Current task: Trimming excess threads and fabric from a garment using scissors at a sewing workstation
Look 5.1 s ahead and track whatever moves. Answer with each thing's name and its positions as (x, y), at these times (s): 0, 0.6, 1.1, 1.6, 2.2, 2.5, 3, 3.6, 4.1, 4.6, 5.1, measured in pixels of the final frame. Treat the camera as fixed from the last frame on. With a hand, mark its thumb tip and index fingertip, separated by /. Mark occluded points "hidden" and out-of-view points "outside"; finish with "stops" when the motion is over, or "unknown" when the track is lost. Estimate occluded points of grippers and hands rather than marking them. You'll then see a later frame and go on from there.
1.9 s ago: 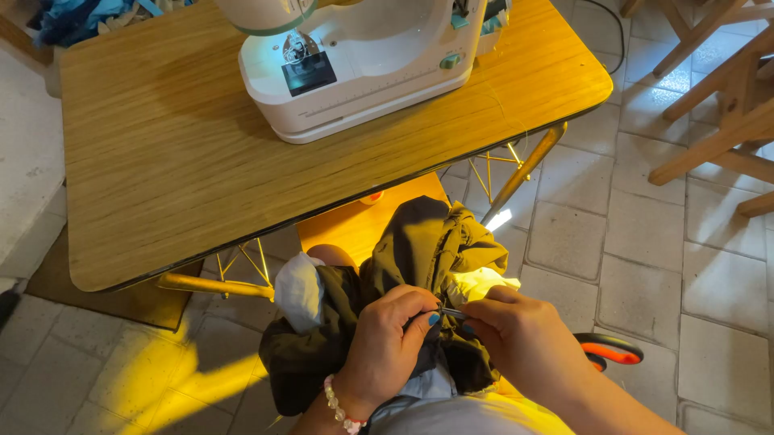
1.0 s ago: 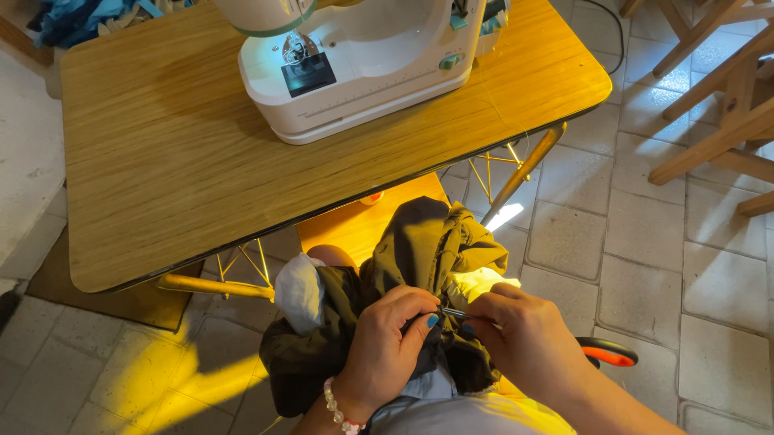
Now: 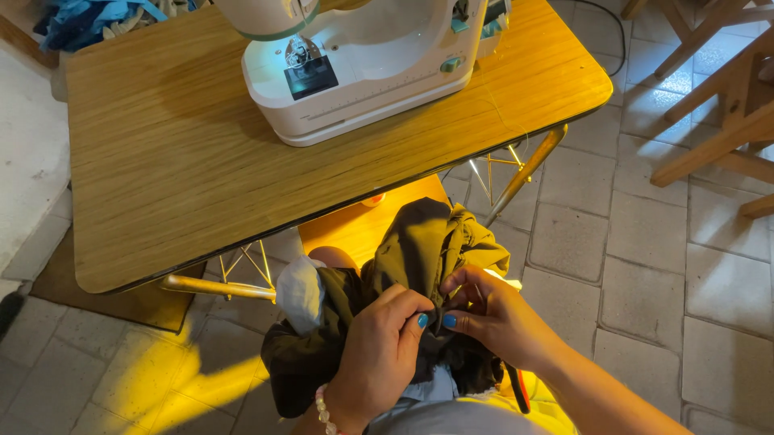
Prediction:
black and orange scissors: (514, 376) (512, 372) (576, 337) (574, 340) (571, 328) (569, 329) (572, 332) (565, 394) (523, 381) (530, 378) (544, 331)
left hand: (415, 319)/(432, 312) (438, 319)/(438, 317) (426, 309)/(434, 304) (426, 314)/(437, 307) (428, 314)/(435, 311) (430, 313)/(434, 312) (432, 314)/(438, 312) (428, 311)/(435, 307) (439, 315)/(437, 314) (428, 311)/(432, 307) (442, 310)/(447, 308)
right hand: (447, 319)/(448, 294) (453, 299)/(454, 292) (472, 315)/(459, 308) (464, 318)/(463, 314) (468, 324)/(455, 309) (471, 329)/(451, 301) (472, 332)/(451, 306) (462, 317)/(464, 291) (441, 323)/(451, 307) (469, 308)/(463, 307) (458, 302)/(456, 283)

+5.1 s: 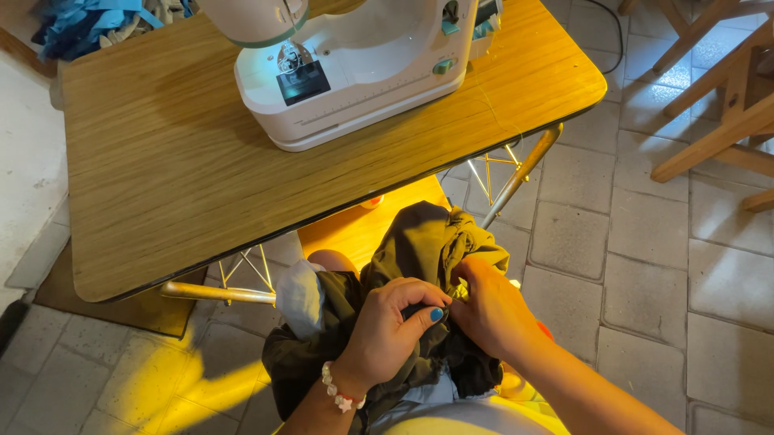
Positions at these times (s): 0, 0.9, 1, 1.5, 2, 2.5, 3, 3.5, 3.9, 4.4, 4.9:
black and orange scissors: (543, 331) (579, 339) (580, 338) (579, 339) (579, 339) (581, 342) (581, 343) (557, 384) (514, 367) (511, 362) (575, 329)
left hand: (439, 312)/(443, 310) (430, 307)/(440, 304) (431, 308)/(439, 306) (431, 310)/(439, 305) (432, 308)/(439, 307) (433, 310)/(439, 308) (434, 312)/(440, 311) (422, 306)/(431, 305) (426, 301)/(429, 300) (439, 304)/(445, 304) (425, 302)/(435, 295)
right hand: (456, 303)/(454, 284) (469, 317)/(463, 313) (469, 316)/(464, 313) (472, 321)/(476, 329) (486, 325)/(463, 312) (468, 317)/(468, 318) (467, 316)/(469, 319) (458, 313)/(456, 284) (453, 306)/(453, 308) (450, 292)/(452, 284) (469, 307)/(464, 307)

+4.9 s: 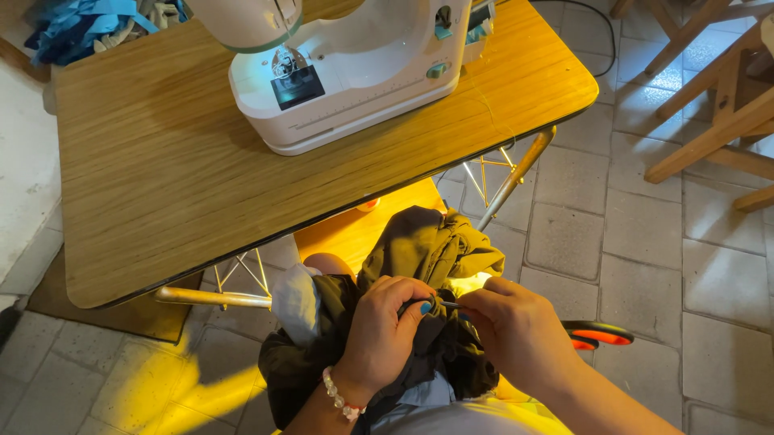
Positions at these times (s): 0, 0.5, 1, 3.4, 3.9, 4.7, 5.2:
black and orange scissors: (571, 331) (569, 336) (569, 334) (556, 339) hidden hidden (546, 386)
dark olive garment: (389, 304) (387, 305) (386, 304) (457, 265) (427, 259) (371, 286) (373, 310)
right hand: (465, 310)/(460, 310) (457, 311)/(458, 313) (455, 309)/(457, 313) (440, 312)/(451, 325) (446, 290)/(441, 259) (474, 311)/(475, 285) (477, 306)/(479, 311)

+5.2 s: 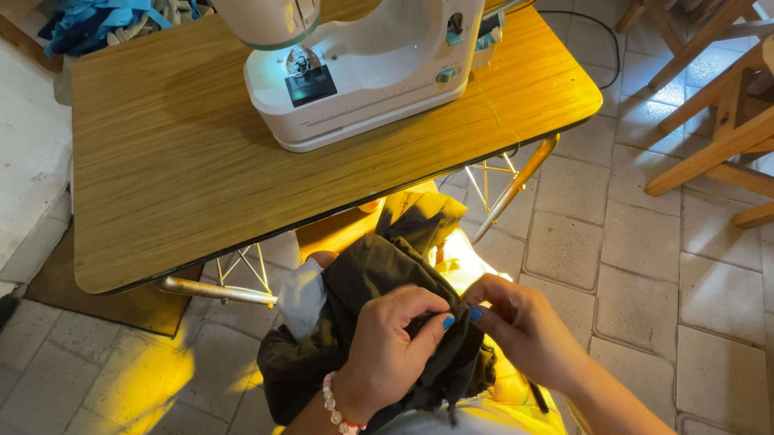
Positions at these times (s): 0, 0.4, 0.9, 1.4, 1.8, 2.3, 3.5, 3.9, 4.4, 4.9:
black and orange scissors: (535, 390) (559, 373) (592, 351) (587, 355) (587, 354) (581, 350) (511, 379) (588, 347) (594, 356) (595, 353)
left hand: (451, 315)/(447, 319) (442, 317)/(438, 320) (440, 322)/(443, 319) (445, 323)/(444, 327) (444, 323)/(442, 327) (444, 323)/(440, 328) (447, 325)/(452, 324) (440, 321)/(446, 317) stops
right hand: (470, 310)/(473, 315) (482, 291)/(481, 285) (481, 329)/(476, 331) (473, 327)/(475, 332) (471, 327)/(476, 335) (477, 344)/(461, 316) (458, 312)/(462, 305) (499, 319)/(481, 262) (483, 329)/(476, 330) (484, 329)/(472, 323)

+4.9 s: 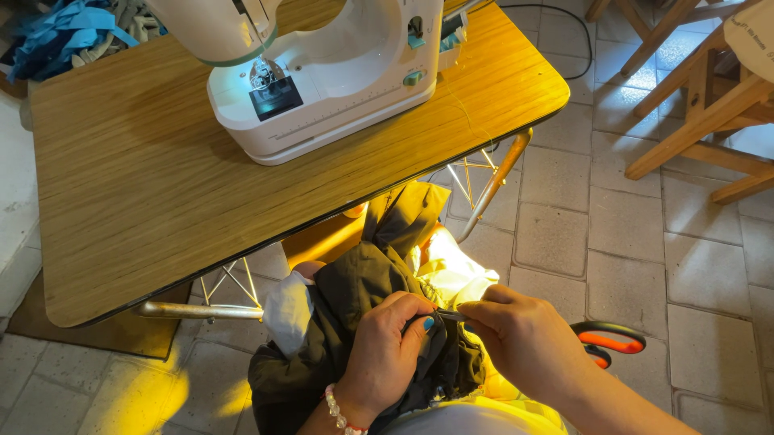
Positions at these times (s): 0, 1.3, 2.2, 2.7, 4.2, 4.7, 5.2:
black and orange scissors: (579, 335) (580, 334) (577, 333) (515, 379) (582, 337) stops
right hand: (470, 321)/(458, 316) (477, 332)/(459, 319) (473, 327)/(455, 313) (442, 328)/(446, 320) (473, 321)/(461, 316) (472, 322)/(470, 326) (475, 326)/(472, 329)

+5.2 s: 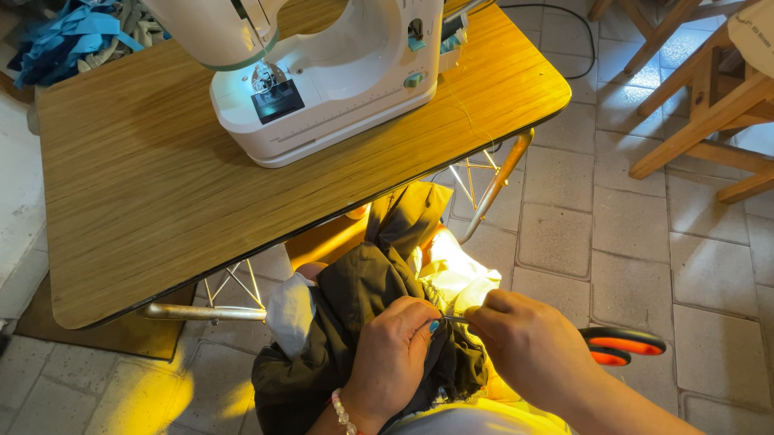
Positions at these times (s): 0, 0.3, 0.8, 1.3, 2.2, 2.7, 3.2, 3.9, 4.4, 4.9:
black and orange scissors: (588, 340) (579, 326) (589, 335) (585, 338) (509, 374) (539, 332) (572, 331) (570, 333) (567, 328) (533, 378)
right hand: (476, 327)/(473, 330) (485, 340)/(459, 320) (477, 321)/(484, 331) (470, 324)/(477, 329) (441, 319)/(447, 321) (443, 309)/(448, 281) (461, 321)/(459, 323) (455, 321)/(467, 329) (464, 335)/(448, 319) (441, 326)/(439, 312)

